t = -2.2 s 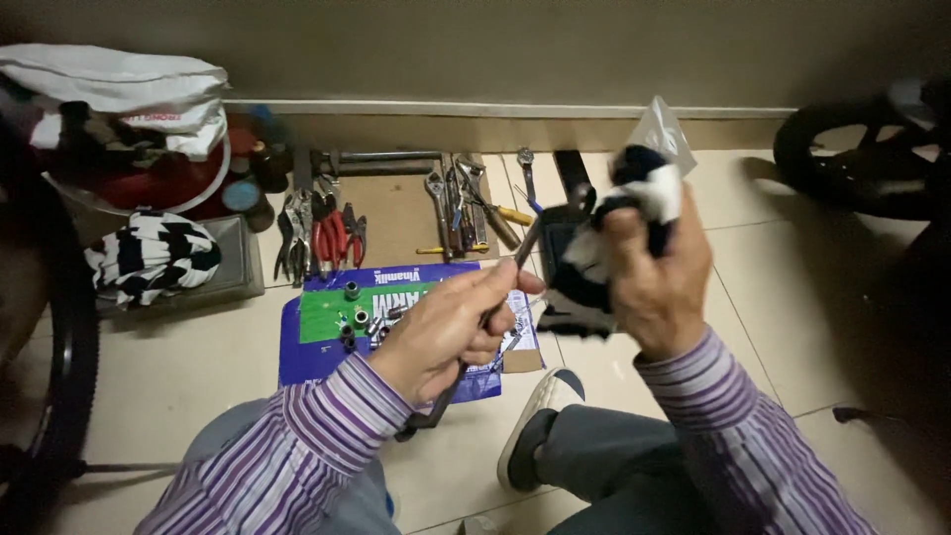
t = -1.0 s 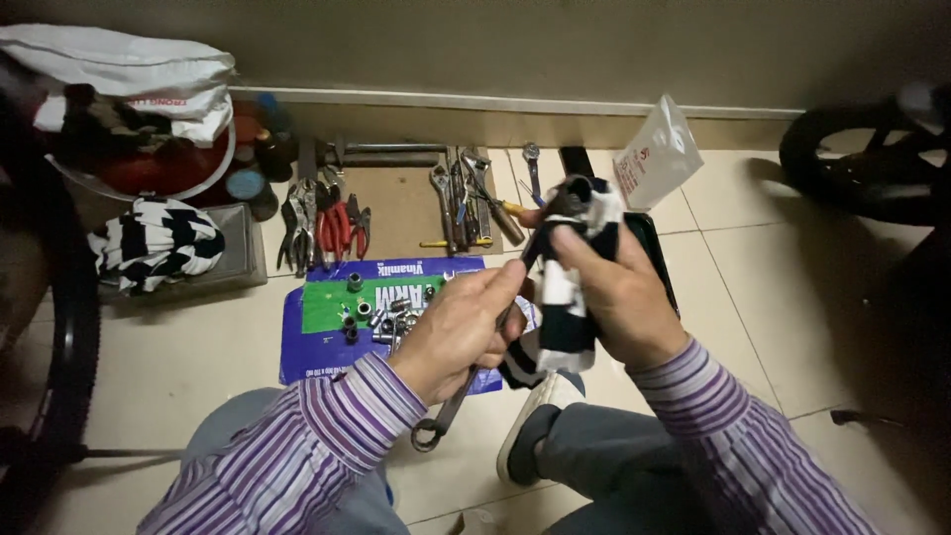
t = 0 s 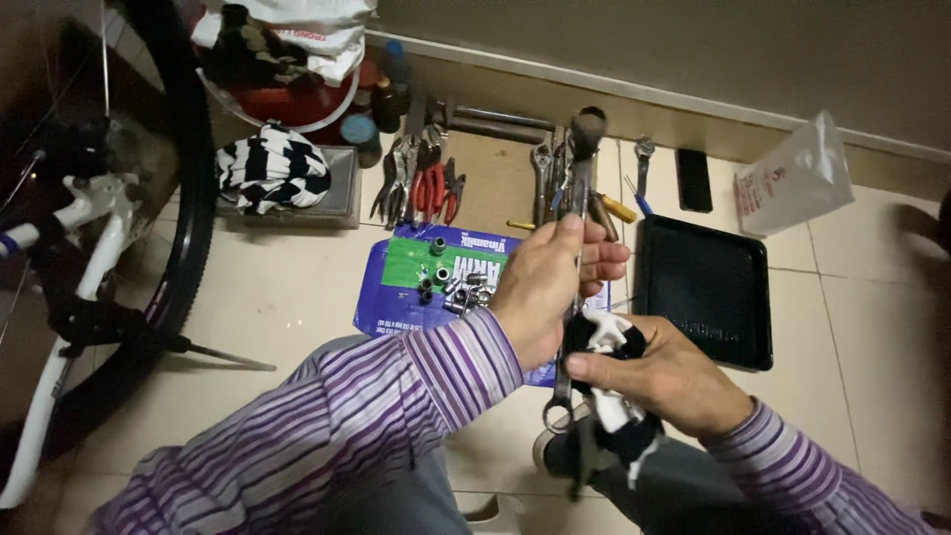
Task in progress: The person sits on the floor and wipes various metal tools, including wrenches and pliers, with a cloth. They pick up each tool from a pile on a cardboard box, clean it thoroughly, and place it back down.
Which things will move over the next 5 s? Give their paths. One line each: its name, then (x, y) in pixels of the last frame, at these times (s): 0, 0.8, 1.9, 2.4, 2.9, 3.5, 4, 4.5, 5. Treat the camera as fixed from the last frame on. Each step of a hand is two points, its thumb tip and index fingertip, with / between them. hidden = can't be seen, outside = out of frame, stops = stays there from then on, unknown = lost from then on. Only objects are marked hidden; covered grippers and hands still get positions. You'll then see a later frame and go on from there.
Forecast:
black and white striped rag: (612, 389) (553, 252) (500, 214) (521, 208) (521, 213) (505, 212) (464, 211) (443, 207) (462, 202)
long offset ring wrench: (572, 275) (536, 207) (493, 181) (507, 191) (505, 195) (489, 197) (458, 177) (443, 171) (447, 171)
large red-handled pliers: (429, 183) (429, 183) (429, 183) (420, 179) (422, 176) (418, 171) (428, 173) (419, 184) (421, 164)
left hand: (573, 218)/(605, 237) (475, 259)/(473, 277) (465, 295)/(459, 302) (467, 193)/(454, 166) (461, 178)/(460, 149) (448, 179)/(444, 162) (434, 166)/(427, 140) (423, 164)/(412, 141) (433, 167)/(410, 146)
right hand: (569, 368)/(583, 373) (520, 230)/(525, 233) (486, 194)/(494, 199) (494, 193)/(502, 205) (497, 199)/(505, 203) (483, 199)/(489, 208) (451, 193)/(455, 195) (431, 188)/(437, 175) (445, 181)/(454, 193)

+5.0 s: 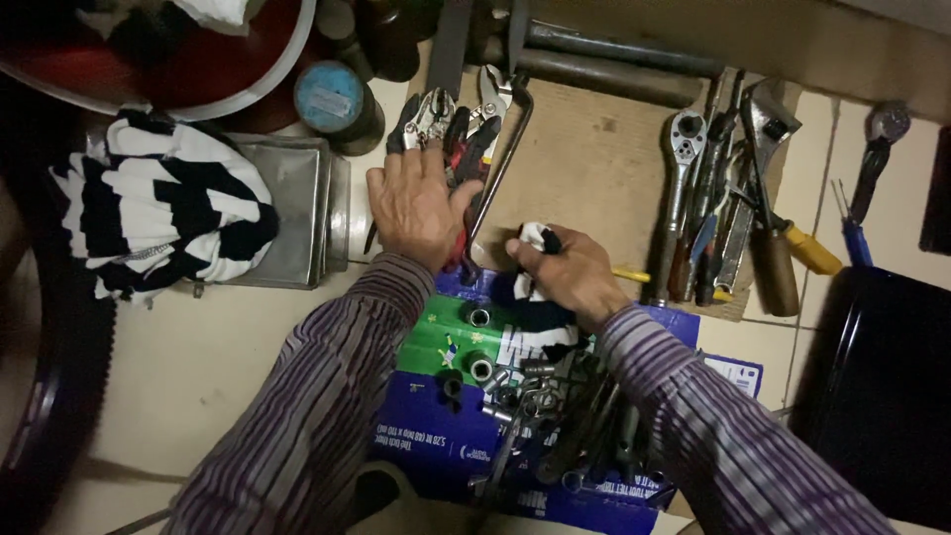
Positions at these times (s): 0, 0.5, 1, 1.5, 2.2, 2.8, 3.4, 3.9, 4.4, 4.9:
black and white striped rag: (535, 290) (678, 430) outside outside outside outside outside outside outside outside
large red-handled pliers: (458, 178) (457, 171) (463, 162) (459, 182) (459, 182) (459, 182) (459, 182) (438, 195) (434, 191) hidden
left hand: (480, 185)/(437, 142) (482, 223)/(433, 150) (491, 196)/(433, 145) (634, 258)/(607, 264) (633, 337)/(618, 342) (608, 428)/(596, 430) (606, 228)/(591, 212) (505, 193)/(513, 147) (513, 181)/(498, 163) (519, 177)/(494, 156)
right hand: (504, 248)/(518, 260) (640, 407)/(636, 403) (813, 508)/(788, 515) (869, 498)/(838, 499) outside/(839, 529) outside/(774, 531) outside/(775, 527) outside/(761, 515) outside/(765, 517) outside/(770, 512)

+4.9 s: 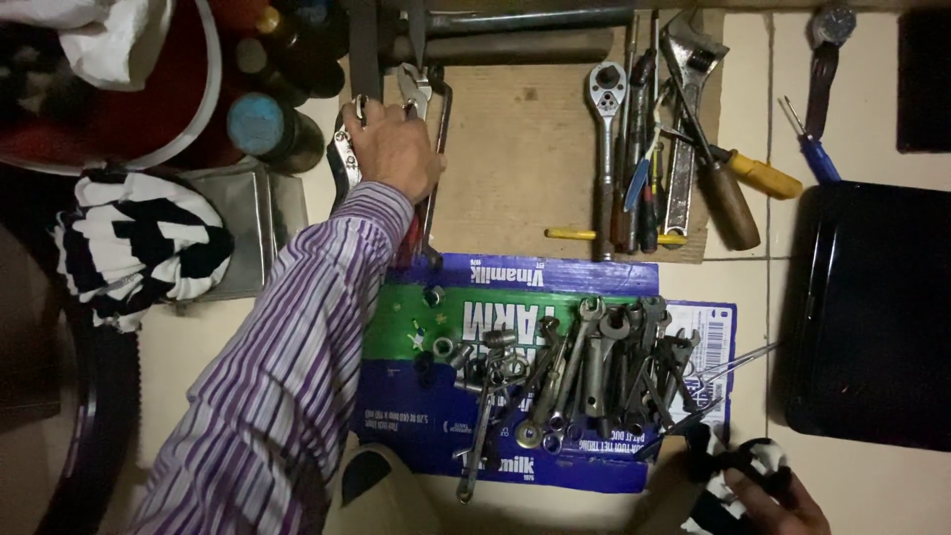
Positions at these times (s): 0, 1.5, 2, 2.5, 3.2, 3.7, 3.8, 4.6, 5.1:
long offset ring wrench: (438, 163) (438, 163) (438, 163) (438, 163) (434, 132) (437, 134) (424, 134) (438, 147) (443, 144)
large red-handled pliers: hidden (399, 153) (393, 148) (387, 160) (380, 175) stops
left hand: (443, 159)/(416, 144) (447, 184)/(380, 126) (435, 189)/(402, 170) (455, 150)/(415, 116) (441, 154)/(434, 145) (448, 155)/(431, 145) (443, 143)/(430, 124) (450, 169)/(429, 160) (458, 174)/(443, 152)

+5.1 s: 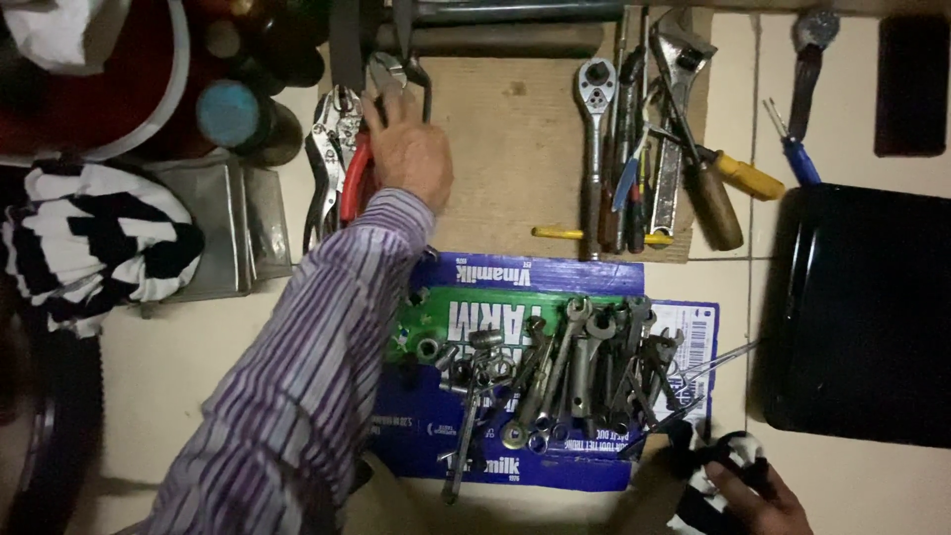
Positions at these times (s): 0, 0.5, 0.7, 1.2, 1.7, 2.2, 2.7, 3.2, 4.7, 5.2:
black and white striped rag: (716, 476) (723, 486) (726, 489) (729, 485) (722, 483) (750, 488) (740, 238) (727, 258) (665, 204) (661, 210)
large adjustable wrench: (670, 126) (670, 126) (670, 126) (670, 126) (670, 126) (670, 126) (670, 126) (670, 126) (674, 97) (676, 94)
chrome ratchet handle: (593, 156) (593, 156) (593, 156) (591, 156) (578, 151) (580, 152) (564, 167) stops
pair of screwdrivers with wooden and yellow handles: (721, 181) (721, 181) (721, 181) (721, 181) (721, 181) (721, 181) (724, 169) (736, 192) (688, 103) (688, 103)
left hand: (440, 172)/(424, 149) (490, 162)/(467, 144) (580, 184)/(563, 202) (604, 195)/(595, 228) (594, 182)/(580, 211) (614, 217)/(567, 194) (654, 421)/(644, 376) (593, 507)/(580, 469) unknown
right hand: (712, 465)/(718, 445) (720, 462)/(723, 442) (724, 463)/(728, 444) (727, 467)/(732, 449) (717, 473)/(736, 448) (738, 444)/(741, 428) (705, 214)/(758, 150) (702, 222)/(757, 217) (672, 144)/(695, 154) (641, 152)/(689, 154)

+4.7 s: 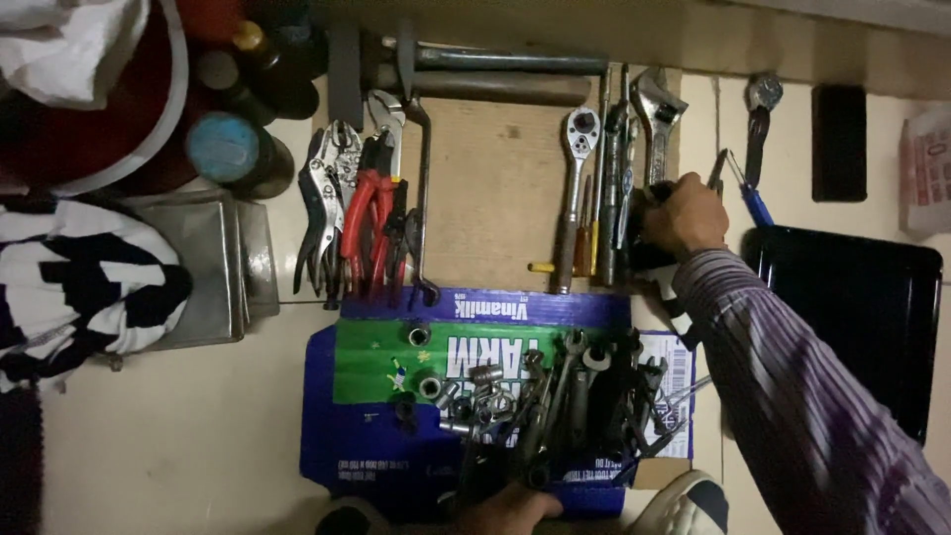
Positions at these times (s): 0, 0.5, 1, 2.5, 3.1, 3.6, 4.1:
black and white striped rag: (654, 245) (650, 251) (651, 246) outside hidden hidden hidden
large adjustable wrench: (657, 149) (658, 146) (663, 154) outside hidden hidden hidden
right hand: (660, 192)/(679, 201) (633, 198)/(674, 201) (643, 192)/(675, 205) outside unknown

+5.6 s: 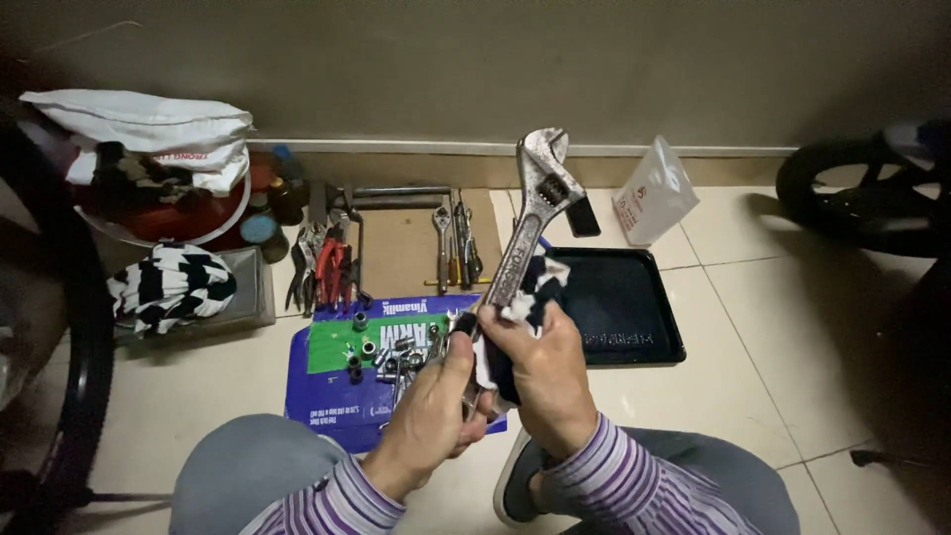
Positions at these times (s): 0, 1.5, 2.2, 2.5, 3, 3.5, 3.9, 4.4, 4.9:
black and white striped rag: (523, 312) (528, 269) (579, 260) (461, 305) (507, 269) (538, 233) (529, 245) (518, 249) (551, 217)
large adjustable wrench: (508, 275) (511, 300) (470, 296) (481, 280) (482, 316) (486, 312) (494, 317) (491, 324) (511, 327)
left hand: (461, 334)/(487, 408) (471, 340)/(500, 411) (456, 328)/(465, 385) (469, 355)/(477, 378) (459, 331)/(489, 399) (456, 336)/(487, 404) (468, 345)/(493, 418) (468, 358)/(489, 423) (488, 377)/(493, 434)
right hand: (482, 309)/(487, 304) (540, 250)/(521, 247) (629, 206)/(610, 167) (434, 353)/(447, 290) (500, 279)/(495, 274) (505, 253)/(553, 213) (515, 254)/(527, 232) (510, 262)/(528, 253) (538, 227)/(557, 207)

